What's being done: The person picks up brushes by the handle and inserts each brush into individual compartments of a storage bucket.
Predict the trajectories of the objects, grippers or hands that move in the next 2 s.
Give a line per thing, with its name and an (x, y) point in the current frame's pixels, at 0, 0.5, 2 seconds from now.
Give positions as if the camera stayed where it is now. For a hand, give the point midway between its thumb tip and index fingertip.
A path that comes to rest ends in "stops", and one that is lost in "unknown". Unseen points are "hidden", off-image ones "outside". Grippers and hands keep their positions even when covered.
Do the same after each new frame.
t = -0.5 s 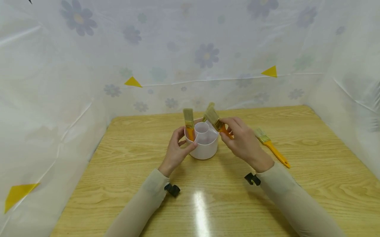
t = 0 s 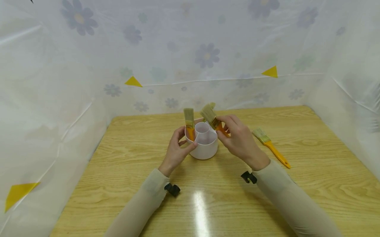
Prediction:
orange-handled paintbrush: (220, 129) (215, 126) (206, 118)
right hand: (219, 125) (214, 122) (207, 114)

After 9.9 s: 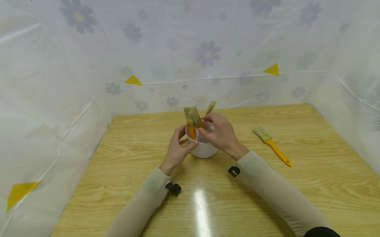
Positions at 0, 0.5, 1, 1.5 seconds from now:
right hand: (202, 125) (208, 126) (213, 128) (221, 130)

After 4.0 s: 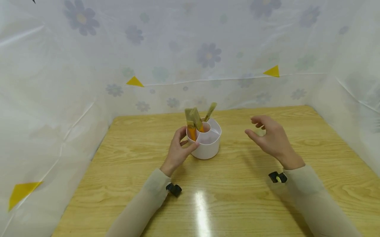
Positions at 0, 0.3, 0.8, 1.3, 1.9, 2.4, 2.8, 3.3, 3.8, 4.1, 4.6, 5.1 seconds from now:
right hand: (250, 127) (253, 129) (256, 131) (259, 132) (262, 134) (264, 136) (266, 138) (267, 140) (269, 140) (268, 142) stops

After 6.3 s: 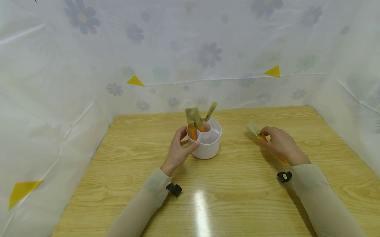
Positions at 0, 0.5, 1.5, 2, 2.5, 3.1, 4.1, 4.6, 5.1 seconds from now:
orange-handled paintbrush: (264, 140) (261, 135) (258, 133) (256, 132) (252, 132) (248, 133) (240, 132) (232, 130) (225, 129)
right hand: (262, 138) (261, 134) (258, 132) (256, 131) (253, 132) (248, 132) (240, 131) (232, 128) (226, 128)

